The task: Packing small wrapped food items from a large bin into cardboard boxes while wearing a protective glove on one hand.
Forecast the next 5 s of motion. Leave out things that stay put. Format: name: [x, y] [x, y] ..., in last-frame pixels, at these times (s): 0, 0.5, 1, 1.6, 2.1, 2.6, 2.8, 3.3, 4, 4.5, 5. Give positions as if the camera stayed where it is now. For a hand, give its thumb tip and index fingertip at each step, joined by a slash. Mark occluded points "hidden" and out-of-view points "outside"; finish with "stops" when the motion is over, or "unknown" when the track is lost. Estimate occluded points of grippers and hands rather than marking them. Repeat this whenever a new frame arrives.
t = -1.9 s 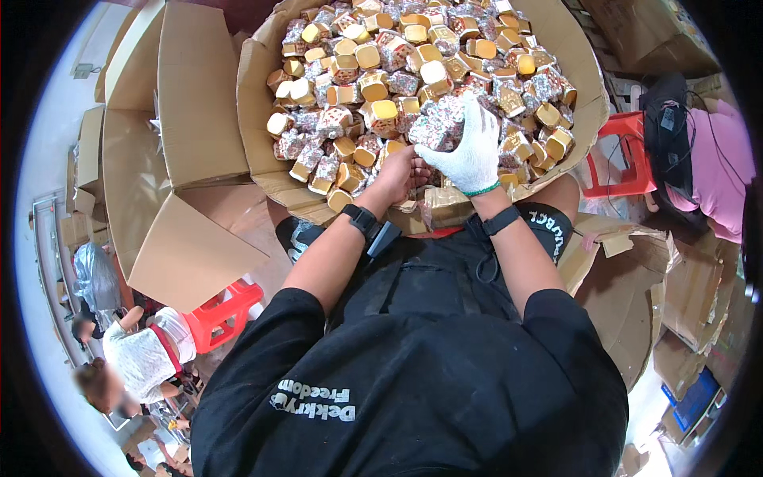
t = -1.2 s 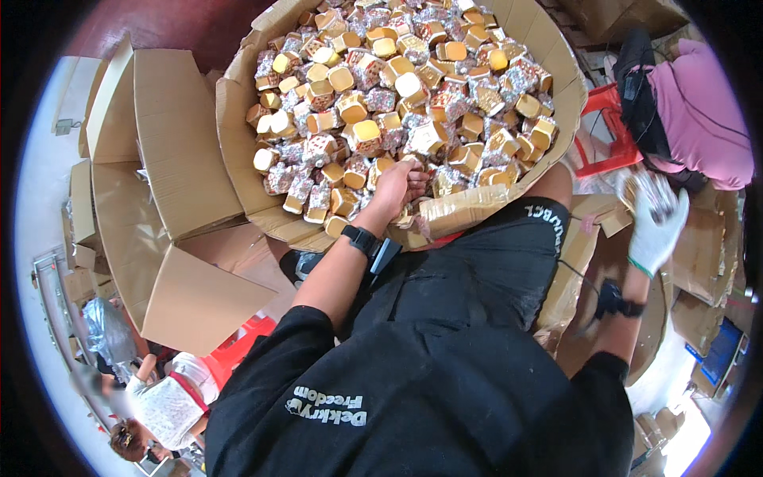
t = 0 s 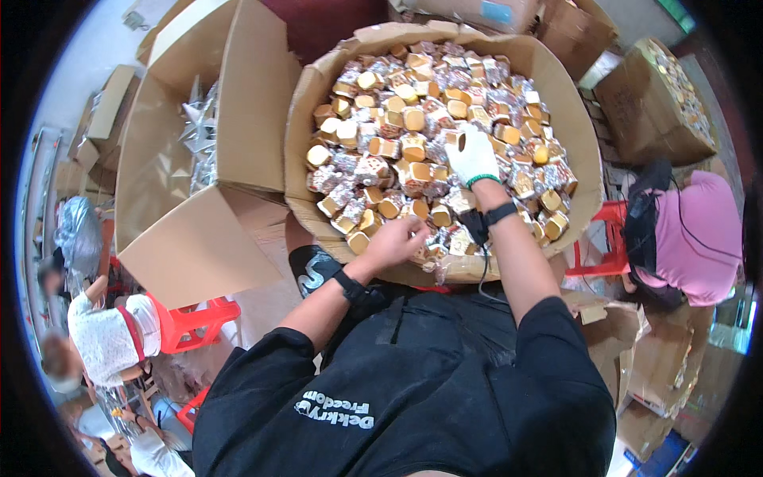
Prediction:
bunch of wrapped gingerbread-house pieces: hidden [435, 211] [439, 218] [438, 225] [443, 221] [446, 217] [444, 220] [448, 222] [455, 209] stops
left hand: [426, 231]/[423, 230] [428, 203]/[445, 212] [427, 213]/[437, 210] [424, 235]/[446, 211] [448, 243]/[441, 203] [442, 243]/[432, 182] [439, 246]/[434, 185] [442, 250]/[441, 193] [445, 239]/[432, 193] [453, 243]/[448, 189] [450, 242]/[439, 190]
right hand: [454, 145]/[467, 134] [440, 231]/[453, 191] [475, 202]/[469, 205] [460, 200]/[456, 205] [464, 198]/[455, 195] [467, 200]/[464, 196] [457, 200]/[457, 197] [457, 201]/[452, 199] [471, 196]/[473, 191] [480, 186]/[478, 186] [476, 183]/[470, 185]

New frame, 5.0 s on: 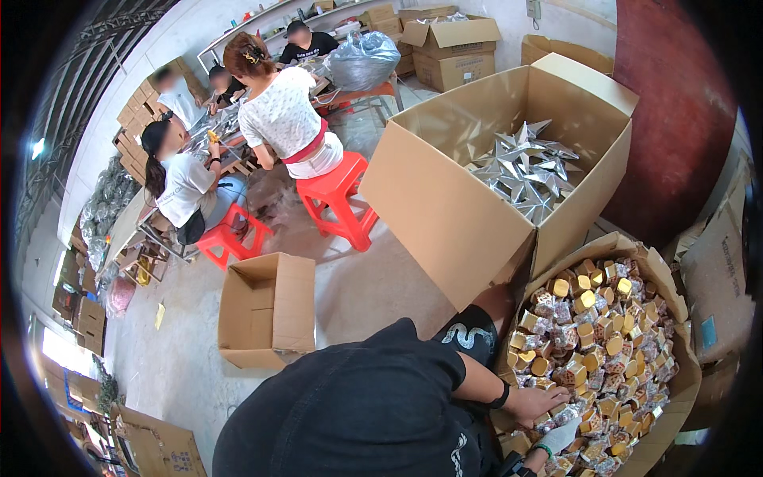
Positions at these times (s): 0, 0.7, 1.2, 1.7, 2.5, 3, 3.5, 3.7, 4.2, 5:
left hand: [528, 425]/[569, 395] [532, 437]/[569, 403] [544, 435]/[573, 394] [542, 437]/[570, 394] [550, 433]/[568, 396] [552, 431]/[564, 403] [553, 430]/[564, 404] [553, 429]/[562, 406] [555, 430]/[560, 408] [559, 426]/[559, 408]
right hand: [580, 417]/[573, 413] [577, 424]/[571, 411] [581, 426]/[573, 414] [569, 430]/[564, 422] [576, 431]/[578, 423] [570, 427]/[574, 417] stops

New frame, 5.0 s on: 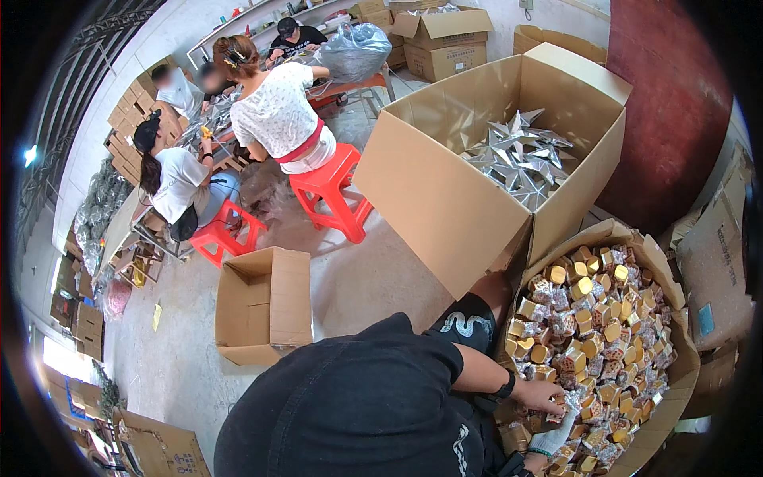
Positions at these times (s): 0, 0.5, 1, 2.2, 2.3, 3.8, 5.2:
left hand: [559, 413]/[559, 396] [561, 413]/[558, 398] [561, 413]/[557, 397] [560, 413]/[556, 398] [560, 412]/[555, 397] [537, 416]/[534, 411] [545, 408]/[541, 405]
right hand: [574, 412]/[569, 402] [574, 412]/[569, 403] [575, 411]/[569, 402] [574, 410]/[570, 401] [574, 409]/[569, 400] outside [596, 422]/[606, 441]

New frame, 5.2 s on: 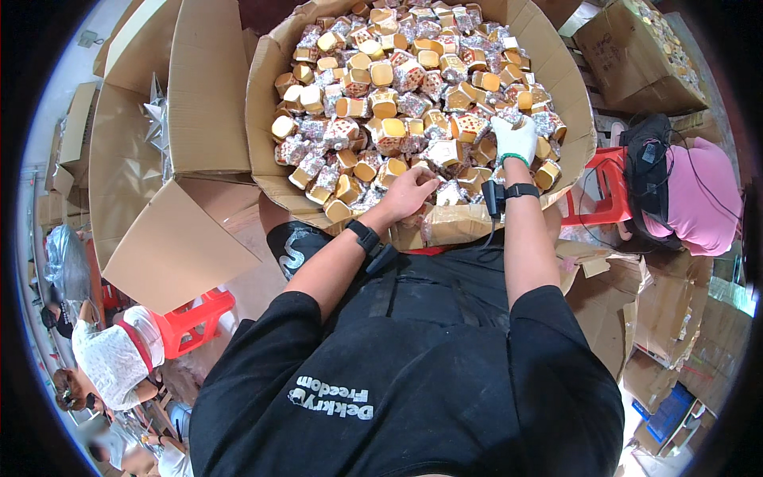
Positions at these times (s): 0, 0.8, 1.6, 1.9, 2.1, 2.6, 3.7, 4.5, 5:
bunch of wrapped gingerbread-house pieces: [508, 118] [434, 152] [450, 143] [435, 149] [434, 146] [423, 146] [428, 164] [434, 170] [427, 163]
left hand: [437, 181]/[434, 182] [435, 180]/[433, 181] [433, 172]/[430, 169] [433, 172]/[433, 165] [430, 171]/[431, 163] [429, 163]/[429, 162] [425, 183]/[416, 155] [418, 179]/[435, 161] [416, 149]/[418, 152]
right hand: [494, 122]/[525, 117] [442, 170]/[437, 135] [444, 159]/[472, 130] [435, 167]/[457, 130] [432, 163]/[453, 128] [424, 170]/[447, 133] [448, 139]/[448, 142] [447, 147]/[448, 163] [449, 145]/[449, 148]

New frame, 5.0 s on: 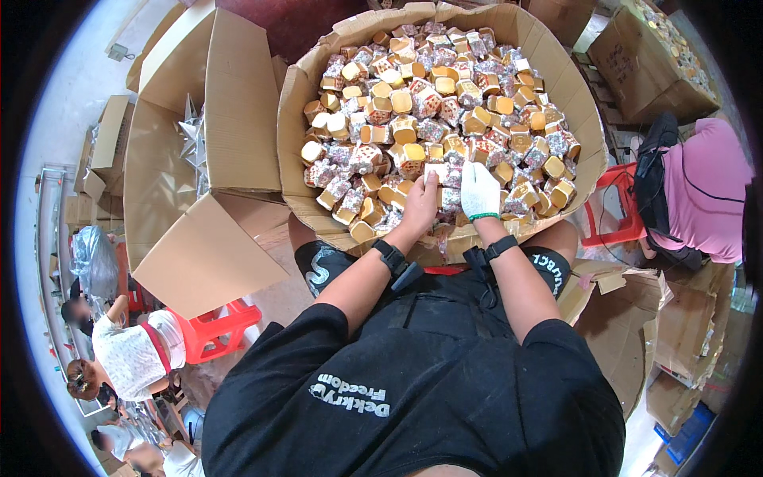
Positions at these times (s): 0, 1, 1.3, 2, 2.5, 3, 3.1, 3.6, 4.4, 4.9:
bunch of wrapped gingerbread-house pieces: [446, 186] [450, 190] [451, 194] [446, 197] [442, 195] [429, 190] [427, 190] [439, 197] hidden hidden
left hand: [435, 173]/[438, 176] [437, 175]/[439, 183] [431, 174]/[441, 176] [422, 173]/[433, 191] [420, 171]/[438, 189] [408, 167]/[436, 176] [408, 167]/[437, 175] [427, 170]/[461, 181] [365, 215]/[344, 180] [360, 220]/[345, 174]
right hand: [466, 168]/[467, 171] [468, 165]/[466, 178] [473, 164]/[468, 182] [457, 169]/[458, 186] [455, 166]/[452, 185] [459, 169]/[466, 161] [443, 185]/[465, 151] [431, 218]/[455, 159] [613, 282]/[613, 285] [612, 275]/[615, 279]

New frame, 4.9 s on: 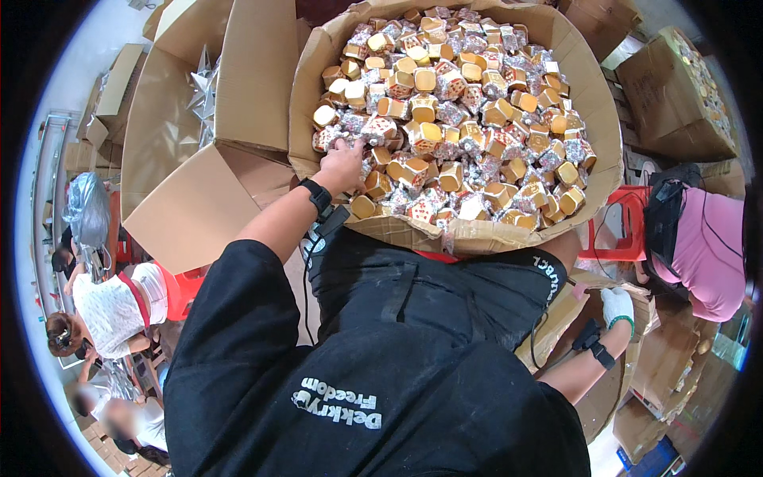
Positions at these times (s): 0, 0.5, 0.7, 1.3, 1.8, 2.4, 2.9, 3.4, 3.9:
bunch of wrapped gingerbread-house pieces: [355, 155] [390, 142] [453, 152] [471, 173] [468, 175] [464, 170] [445, 145] [456, 148] [457, 148]
left hand: [364, 192]/[356, 144] [389, 167]/[387, 116] [434, 179]/[455, 122] [466, 200]/[465, 141] [465, 200]/[454, 152] [469, 192]/[455, 151] [453, 160]/[438, 136] [456, 174]/[445, 129] [460, 174]/[450, 130]
right hand: [606, 292]/[608, 297] [592, 238]/[591, 227] [507, 174]/[501, 164] [486, 153]/[486, 152] [477, 151]/[478, 157] [478, 148]/[466, 149] [470, 146]/[479, 134] [445, 166]/[475, 121] [444, 165]/[472, 123]

